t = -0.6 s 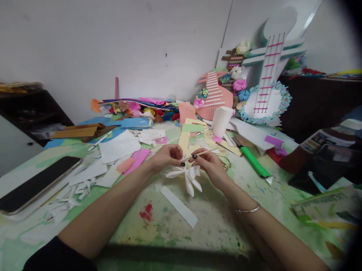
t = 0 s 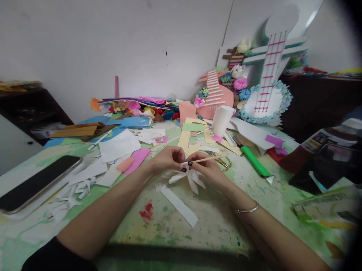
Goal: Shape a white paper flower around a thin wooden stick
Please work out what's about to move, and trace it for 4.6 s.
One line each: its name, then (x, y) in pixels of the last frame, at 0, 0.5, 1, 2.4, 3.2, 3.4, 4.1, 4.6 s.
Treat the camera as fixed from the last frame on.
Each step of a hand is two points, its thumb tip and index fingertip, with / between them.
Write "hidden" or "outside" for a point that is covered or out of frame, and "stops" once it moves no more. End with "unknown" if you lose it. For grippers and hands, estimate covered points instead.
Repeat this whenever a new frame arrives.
white paper flower: (188, 175) (189, 174) (191, 171) (189, 166) (189, 171) (188, 166) (188, 162) (189, 162)
thin wooden stick: (202, 160) (203, 159) (204, 156) (205, 155) (202, 155) (200, 147) (197, 142) (197, 147)
left hand: (187, 171)/(181, 162) (187, 166)/(186, 161) (188, 165)/(189, 160) (187, 159)/(187, 157) (190, 162)/(187, 162) (188, 157)/(186, 157) (185, 151)/(183, 152) (187, 156)/(181, 154)
right hand: (189, 163)/(188, 163) (193, 163)/(189, 162) (196, 161)/(193, 158) (190, 160)/(192, 160) (190, 159)/(192, 160) (195, 155)/(194, 154) (188, 168)/(186, 161) (189, 169)/(186, 167)

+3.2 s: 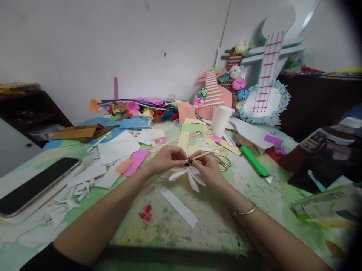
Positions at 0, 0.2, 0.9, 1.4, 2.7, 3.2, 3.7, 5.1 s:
white paper flower: (188, 172) (187, 166) (187, 162) (188, 163) (190, 170) (188, 173) (190, 171) (193, 164)
thin wooden stick: (201, 155) (199, 148) (195, 142) (196, 147) (205, 164) (201, 161) (204, 160) (193, 155)
left hand: (189, 163)/(187, 162) (187, 157)/(185, 157) (184, 151)/(183, 153) (186, 157)/(180, 155) (190, 170)/(184, 160) (191, 171)/(187, 165) (189, 164)/(187, 163) (190, 160)/(189, 157)
right hand: (189, 160)/(191, 161) (194, 156)/(193, 154) (188, 169)/(185, 162) (188, 170)/(185, 167) (188, 165)/(187, 163) (189, 163)/(190, 163) (193, 162)/(193, 159) (197, 157)/(197, 154)

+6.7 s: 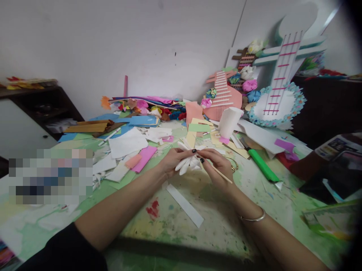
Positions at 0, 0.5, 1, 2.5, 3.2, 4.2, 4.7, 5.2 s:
thin wooden stick: (206, 162) (203, 162) (204, 160) (195, 161) (190, 153) (189, 157) (187, 155) (190, 158)
left hand: (197, 151)/(195, 154) (194, 150)/(195, 151) (193, 148)/(193, 150) (195, 152)/(194, 149) (194, 154)/(192, 154) (193, 159)/(191, 154) stops
right hand: (204, 159)/(197, 153) (204, 161)/(195, 153) (203, 161)/(196, 152) (196, 161)/(196, 169) stops

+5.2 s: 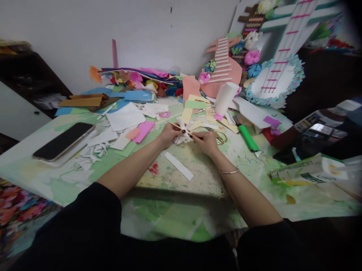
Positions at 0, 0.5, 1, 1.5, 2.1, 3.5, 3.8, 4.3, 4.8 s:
white paper flower: (182, 135) (179, 128) (190, 135) (190, 140) (194, 140) (186, 148) (185, 147) (187, 150) (188, 151)
thin wooden stick: (186, 131) (193, 129) (204, 118) (203, 119) (203, 119) (188, 132) stops
left hand: (188, 133)/(187, 127) (184, 125)/(182, 123) (193, 137)/(192, 128) (195, 140)/(194, 132) (183, 125)/(192, 127) (191, 135)/(191, 134) stops
right hand: (191, 135)/(191, 139) (202, 134)/(199, 135) (199, 131)/(197, 128) (198, 133)/(197, 133) (199, 131)/(205, 134) (197, 135)/(189, 130) (194, 135)/(188, 132) stops

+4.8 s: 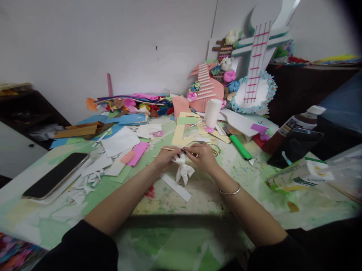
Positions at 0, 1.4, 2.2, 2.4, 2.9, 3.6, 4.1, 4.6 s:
white paper flower: (183, 169) (185, 165) (187, 164) (187, 164) (187, 164) (187, 161) (187, 159) (187, 158)
thin wooden stick: (180, 151) (183, 150) (190, 150) (190, 149) (190, 149) stops
left hand: (184, 150)/(183, 154) (185, 150)/(186, 150) (185, 149)/(188, 148) (186, 149)/(188, 148) (188, 151)/(187, 148) (185, 152)/(187, 148) (186, 150)/(188, 147) (185, 150)/(184, 148)

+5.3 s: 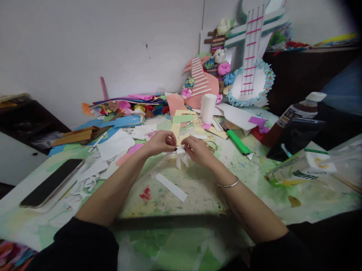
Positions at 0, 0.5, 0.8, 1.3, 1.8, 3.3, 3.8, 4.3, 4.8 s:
white paper flower: (181, 156) (179, 147) (178, 146) (177, 149) (176, 150) (175, 152) (175, 152) (176, 152) (170, 147)
thin wooden stick: (180, 146) (177, 140) (179, 138) (177, 139) (178, 141) (179, 145) (179, 144) (179, 144) (176, 146)
left hand: (177, 150)/(175, 146) (166, 127)/(169, 129) (178, 147)/(179, 145) (179, 148)/(180, 144) (178, 149)/(180, 144) (177, 150)/(179, 146) (178, 150)/(178, 146) (177, 150)/(179, 146) (171, 145)/(172, 143)
right hand: (187, 147)/(181, 145) (190, 145)/(180, 142) (187, 146)/(179, 140) (182, 149)/(179, 141) (182, 147)/(179, 140) (184, 147)/(178, 142) (184, 147)/(177, 142) (185, 146)/(178, 143) (186, 147)/(181, 136)

